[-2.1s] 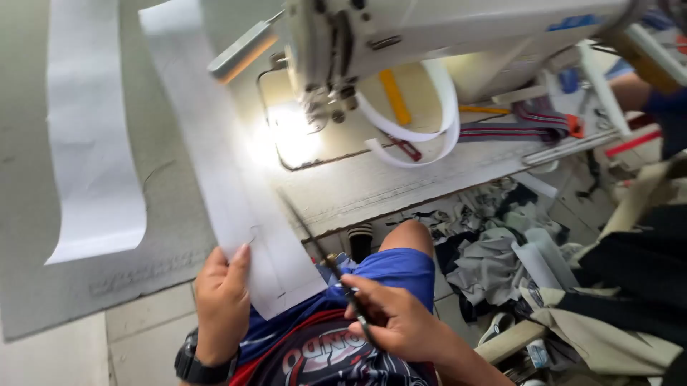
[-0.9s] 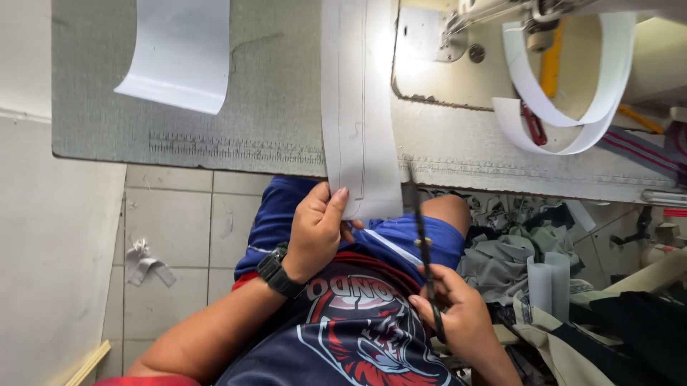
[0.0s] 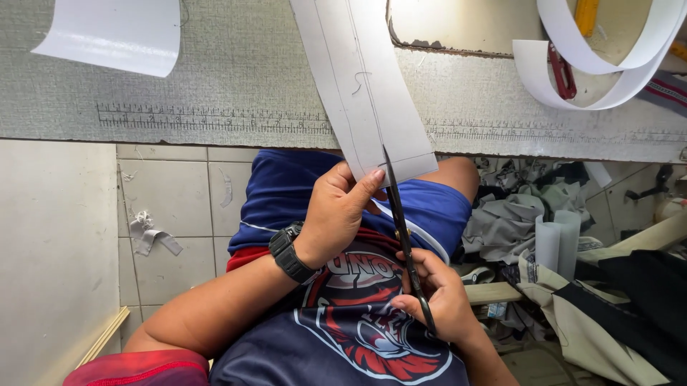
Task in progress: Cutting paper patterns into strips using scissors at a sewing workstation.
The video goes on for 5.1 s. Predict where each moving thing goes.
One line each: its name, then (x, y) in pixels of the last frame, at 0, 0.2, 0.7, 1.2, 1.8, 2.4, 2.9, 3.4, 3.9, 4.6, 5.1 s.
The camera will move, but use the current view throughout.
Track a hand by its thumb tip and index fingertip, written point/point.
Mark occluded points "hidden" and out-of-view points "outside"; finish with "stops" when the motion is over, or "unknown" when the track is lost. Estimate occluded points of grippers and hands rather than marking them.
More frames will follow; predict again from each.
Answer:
black tailor's scissors: (403, 233) (403, 233) (404, 235) (403, 235) (399, 224) (399, 226) (396, 220) (396, 213) (397, 216) (394, 207) (393, 199)
long white paper pattern with pencil lines: (352, 54) (351, 60) (353, 64) (353, 63) (358, 68) (356, 73) (349, 75) (350, 81) stops
left hand: (381, 174)/(383, 179) (381, 173)/(383, 178) (381, 173)/(382, 180) (380, 172)/(383, 177) (381, 178)/(384, 183) (374, 167)/(382, 166) (373, 178)/(385, 176) (375, 179)/(386, 185) (374, 169)/(383, 178) (376, 187)/(379, 198) (380, 212)/(382, 227)
right hand: (392, 299)/(398, 256) (391, 301)/(397, 257) (389, 300)/(398, 258) (388, 299)/(397, 265) (381, 286)/(392, 252) (383, 286)/(392, 256) (380, 280)/(390, 252) (375, 275)/(384, 240) (378, 272)/(382, 244) (378, 272)/(380, 241) (369, 266)/(378, 227)

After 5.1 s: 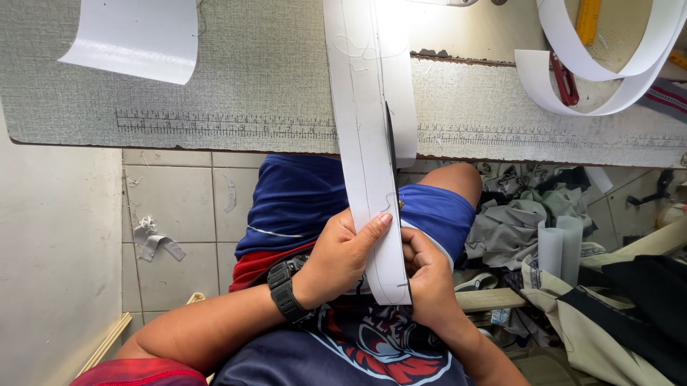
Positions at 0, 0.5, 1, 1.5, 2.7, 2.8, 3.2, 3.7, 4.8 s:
black tailor's scissors: (398, 205) (399, 214) (397, 199) (400, 219) (397, 206) (397, 206) (399, 212) (393, 209) (394, 217)
long white paper pattern with pencil lines: (359, 91) (356, 94) (358, 110) (354, 129) (366, 171) (367, 171) (369, 181) (374, 236) (371, 226)
left hand: (387, 218)/(389, 232) (374, 171)/(379, 182) (383, 201)/(387, 218) (372, 166)/(371, 186) (380, 194)/(386, 202) (381, 193)/(386, 199) (377, 179)/(381, 187) (377, 202)/(384, 211) (375, 165)/(388, 170)
right hand: (376, 272)/(384, 232) (377, 283)/(386, 241) (376, 262)/(384, 229) (382, 287)/(388, 253) (370, 274)/(382, 234) (371, 277)/(383, 235) (373, 284)/(384, 242) (372, 267)/(377, 236) (382, 274)/(385, 254)

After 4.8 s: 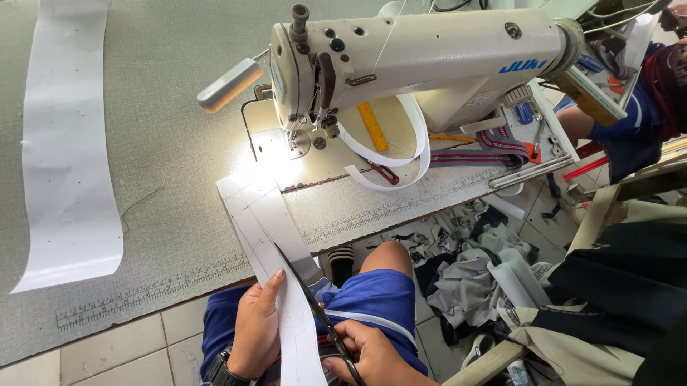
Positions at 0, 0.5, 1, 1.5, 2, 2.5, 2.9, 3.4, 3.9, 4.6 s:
black tailor's scissors: (318, 308) (320, 309) (314, 303) (310, 302) (311, 306) (306, 297) (305, 301) (309, 302) (321, 277) (356, 292)
long white paper pattern with pencil lines: (296, 322) (304, 340) (299, 340) (299, 344) (299, 355) (300, 367) (296, 370) (306, 379) (303, 370) (271, 349)
narrow white paper strip: hidden hidden hidden hidden hidden hidden hidden hidden (296, 268) (251, 257)
left hand: (280, 272)/(295, 272) (282, 275)/(291, 280) (280, 280)/(286, 291) (280, 285)/(289, 292) (277, 284)/(284, 294) (284, 295)/(292, 306) (279, 286)/(282, 264) (310, 312)/(333, 306) (293, 305)/(311, 300) (242, 283)/(246, 295)
right hand: (324, 363)/(324, 344) (325, 363)/(325, 346) (316, 366)/(311, 333) (315, 372)/(310, 332) (314, 363)/(311, 338) (309, 356)/(305, 330) (310, 359)/(306, 338) (311, 356)/(304, 333) (324, 334)/(324, 310) (370, 349)/(364, 319)

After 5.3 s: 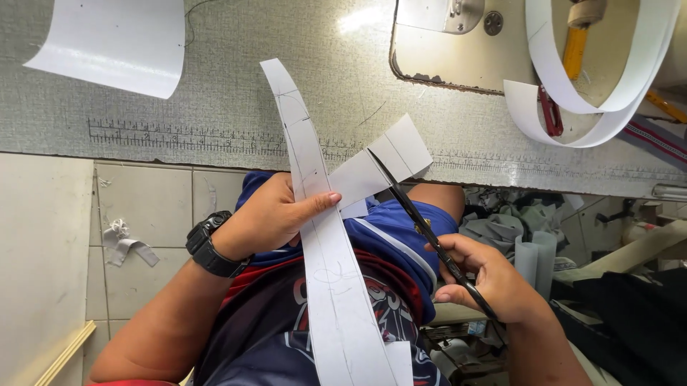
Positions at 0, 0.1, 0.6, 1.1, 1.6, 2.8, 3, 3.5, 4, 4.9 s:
black tailor's scissors: (422, 225) (421, 224) (423, 226) (424, 226) (424, 225) (464, 204) (538, 238) (570, 269) (554, 250) (626, 308)
long white paper pattern with pencil lines: (333, 277) (334, 275) (335, 274) (336, 272) (336, 273) (361, 344) (372, 344) outside outside (307, 59)
narrow white paper strip: (354, 179) (353, 179) (353, 178) (356, 178) (356, 178) (407, 251) (420, 273) (450, 275) (452, 252) (508, 276)
square white paper scrap: hidden hidden hidden hidden hidden (408, 149) (408, 149) (408, 149) (408, 149) (425, 194)
left hand: (337, 198)/(330, 214) (337, 197)/(333, 213) (336, 196)/(344, 201) (337, 195)/(343, 206) (337, 195)/(344, 203) (386, 288)/(391, 283) (380, 259)/(398, 252) outside outside (434, 231)/(467, 207)
right hand: (435, 295)/(427, 250) (434, 294)/(426, 249) (432, 294)/(426, 252) (433, 297)/(427, 251) (431, 292)/(428, 253) (415, 260)/(438, 224) (458, 271)/(486, 246) (501, 293)/(523, 272) (501, 274)/(524, 257) (555, 303)/(576, 297)

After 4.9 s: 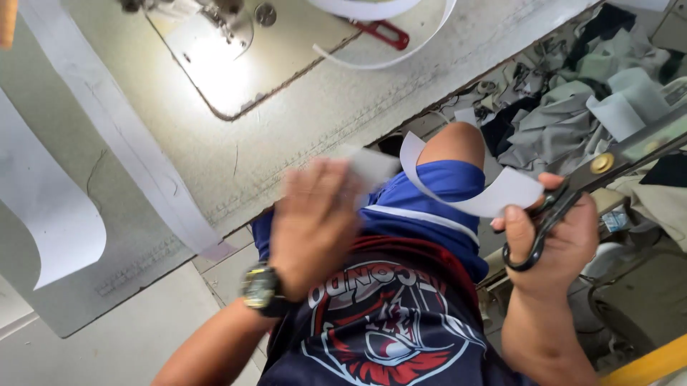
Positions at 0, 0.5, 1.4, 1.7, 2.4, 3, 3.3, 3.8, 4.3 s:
black tailor's scissors: (601, 165) (425, 228) (365, 223) (345, 211) (196, 149) (353, 182) (392, 227) (350, 231) (344, 226)
narrow white paper strip: (456, 206) (380, 239) (150, 281) (149, 303) (151, 250) (149, 246) (172, 268) (203, 261) (202, 262)
square white paper scrap: (368, 168) (446, 186) stops
left hand: (355, 212)/(357, 179) (387, 287)/(392, 287) (45, 298)/(77, 264) (24, 326)/(52, 299) (93, 354)/(60, 336) (300, 221)/(270, 191) (313, 218)/(276, 180) stops
right hand: (517, 206)/(543, 184) (406, 273)/(423, 222) (398, 273)/(386, 230) (386, 253)/(375, 205) (292, 160)/(278, 144) (394, 233)/(396, 180) (428, 286)/(423, 254) (378, 288)/(380, 254) (373, 284)/(377, 248)

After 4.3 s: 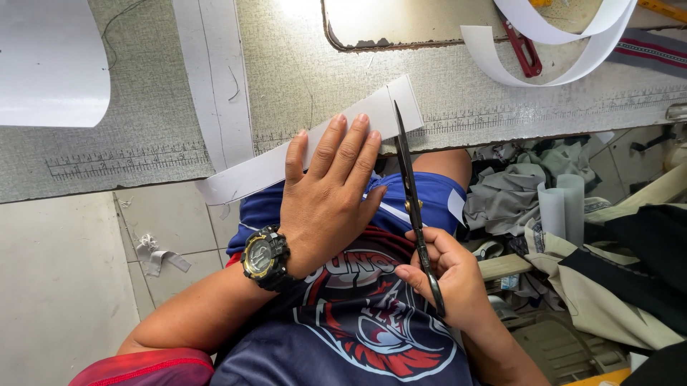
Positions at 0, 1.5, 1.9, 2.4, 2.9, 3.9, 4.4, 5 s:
black tailor's scissors: (413, 205) (412, 193) (417, 195) (433, 161) (369, 28) (369, 14) stops
narrow white paper strip: (242, 179) (240, 181) (259, 169) (245, 215) (283, 261) (347, 181) (266, 130) (454, 230)
small rectangular white paper scrap: hidden hidden (431, 112) (431, 112) (437, 107) (450, 97) (516, 145) (529, 149)
left hand: (383, 181)/(377, 135) (385, 188)/(381, 146) (349, 172)/(379, 149) (351, 182)/(350, 188) (393, 277)/(361, 289) (363, 198)/(361, 182) (269, 135)/(279, 130) (430, 291)/(408, 157)
right hand: (398, 269)/(407, 237) (396, 253)/(405, 231) (398, 253)/(404, 229) (415, 236)/(434, 157) (377, 133)/(372, 55) (410, 171)/(449, 110) (485, 186)/(522, 161) (397, 257)/(380, 274)

